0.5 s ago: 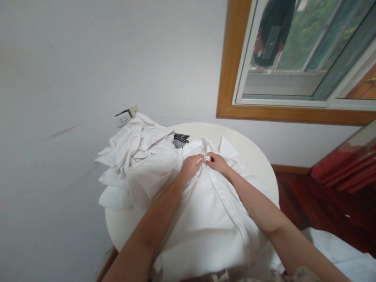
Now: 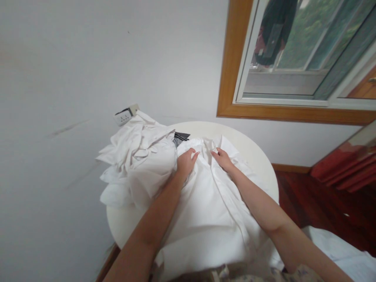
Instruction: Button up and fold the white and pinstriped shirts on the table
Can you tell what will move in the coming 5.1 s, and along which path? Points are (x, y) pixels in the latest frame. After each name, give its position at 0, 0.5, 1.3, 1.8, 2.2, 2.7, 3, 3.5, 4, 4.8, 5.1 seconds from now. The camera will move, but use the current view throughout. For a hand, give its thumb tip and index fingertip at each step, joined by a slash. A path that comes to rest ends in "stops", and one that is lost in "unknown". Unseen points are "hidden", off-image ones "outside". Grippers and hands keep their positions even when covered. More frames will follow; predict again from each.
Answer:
white button-up shirt: (209, 201) (208, 202) (209, 200) (208, 199) (207, 201) (207, 191) (207, 183) (208, 184) (208, 185) (205, 186) (205, 187)
left hand: (198, 154)/(196, 152) (212, 168)/(214, 167) (201, 162)/(201, 161) (202, 163)/(203, 164) (203, 165)/(203, 168) (186, 151)/(188, 153) (194, 154)/(194, 148) (204, 163)/(206, 163) (206, 168)/(208, 165) (204, 166)/(205, 168) (204, 166)/(205, 169)
right hand: (211, 152)/(212, 156) (215, 145)/(216, 150) (212, 149)/(211, 142) (205, 166)/(199, 162) (204, 167)/(205, 168) (218, 151)/(217, 152) (223, 145)/(223, 146) (224, 147)/(225, 148) (223, 149)/(223, 150) (208, 168)/(201, 165) (207, 168)/(205, 167)

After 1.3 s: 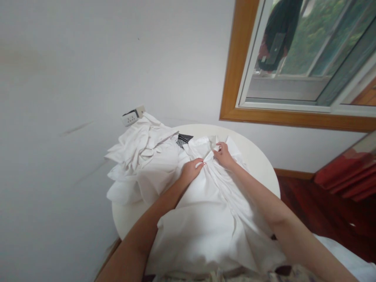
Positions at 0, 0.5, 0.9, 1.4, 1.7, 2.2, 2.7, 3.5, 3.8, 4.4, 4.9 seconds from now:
white button-up shirt: (210, 201) (209, 200) (209, 201) (208, 192) (208, 183) (209, 185) (209, 185) (207, 187) (207, 187) (205, 186) (207, 176)
left hand: (203, 163)/(204, 162) (204, 164)/(205, 165) (205, 166)/(205, 169) (190, 151)/(191, 153) (197, 155)/(197, 149) (207, 164)/(208, 164) (208, 169)/(210, 166) (207, 167)/(207, 169) (207, 167)/(207, 170) (205, 163)/(205, 167) (184, 152)/(189, 155)
right hand: (214, 150)/(214, 144) (207, 167)/(201, 163) (206, 168)/(207, 168) (220, 153)/(220, 154) (225, 147)/(225, 147) (226, 149)/(227, 150) (225, 151)/(225, 152) (210, 169)/(204, 166) (209, 169)/(207, 168) (206, 167)/(206, 169) (226, 151)/(226, 152)

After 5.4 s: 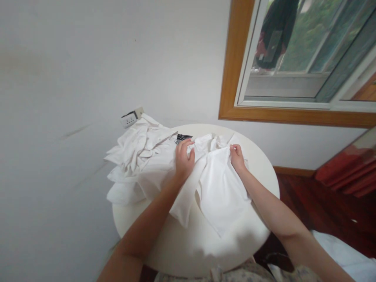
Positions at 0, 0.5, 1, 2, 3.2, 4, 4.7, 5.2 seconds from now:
white button-up shirt: (209, 174) (210, 174) (210, 175) (211, 176) (213, 178) (208, 181) (205, 207) (111, 111)
left hand: (193, 149)/(194, 144) (206, 160)/(210, 160) (207, 163)/(210, 161) (207, 162)/(210, 160) (211, 168)/(213, 164) (202, 177)/(192, 163) (208, 180)/(200, 170) (114, 84)/(73, 36)
right hand: (231, 146)/(232, 148) (232, 146)/(233, 149) (230, 147)/(231, 150) (220, 157)/(220, 161) (217, 160)/(218, 165) (220, 169)/(225, 155) (205, 183)/(206, 168) (224, 166)/(224, 148)

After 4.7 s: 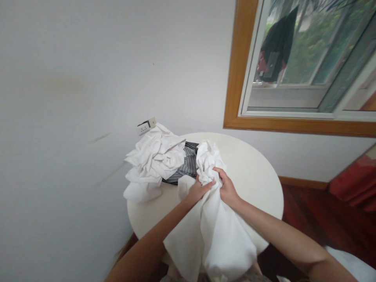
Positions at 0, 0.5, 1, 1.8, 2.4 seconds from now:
white button-up shirt: (210, 208) (144, 120) (156, 155) stops
left hand: (213, 181)/(205, 172) (148, 102)/(126, 72) (167, 144)/(163, 137) (162, 125)/(153, 123) (208, 181)/(212, 173)
right hand: (210, 183)/(211, 170) (227, 167)/(227, 152) (226, 172)/(223, 165) (226, 173)/(221, 171) (224, 181)/(226, 170)

